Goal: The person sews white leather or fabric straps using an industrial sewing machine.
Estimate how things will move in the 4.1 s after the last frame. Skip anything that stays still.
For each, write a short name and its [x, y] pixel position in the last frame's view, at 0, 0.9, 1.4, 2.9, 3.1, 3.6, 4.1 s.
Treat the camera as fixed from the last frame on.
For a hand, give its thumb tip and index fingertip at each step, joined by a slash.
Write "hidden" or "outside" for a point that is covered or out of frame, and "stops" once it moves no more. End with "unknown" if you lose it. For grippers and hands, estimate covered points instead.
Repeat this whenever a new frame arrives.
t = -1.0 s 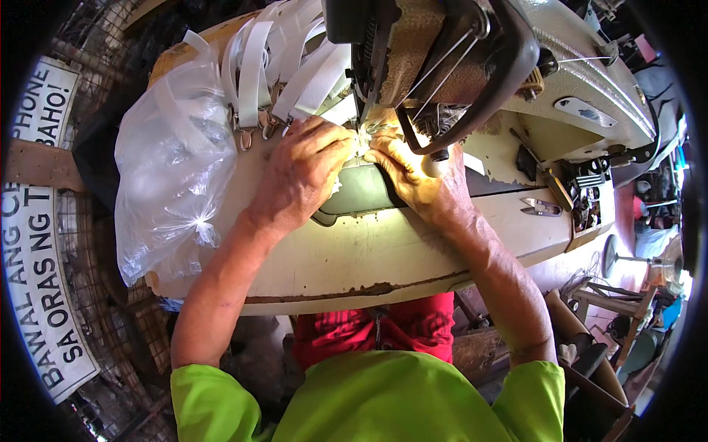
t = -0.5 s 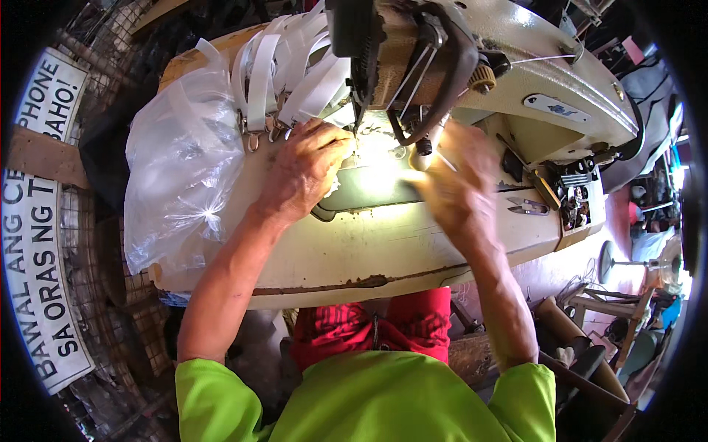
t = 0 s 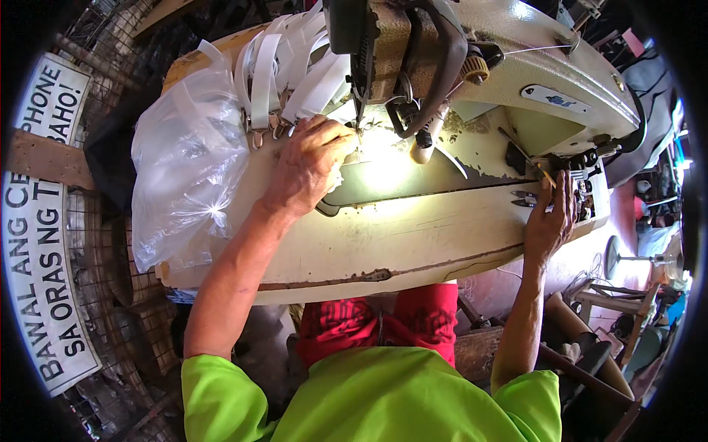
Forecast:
white strap with metal clasp: [358, 145] [360, 147] [363, 139] [356, 136] [350, 139] [341, 141] [351, 141]
left hand: [348, 157]/[355, 143] [343, 159]/[353, 150] [345, 146]/[356, 134] [348, 147]/[360, 135] [340, 146]/[352, 132] [344, 138]/[344, 121] [343, 134]/[340, 119]
right hand: [547, 184]/[563, 170] [384, 157]/[387, 148] [396, 157]/[404, 144] [584, 180]/[604, 166] [625, 138]/[639, 124] [633, 108]/[630, 94] [636, 113]/[633, 97]

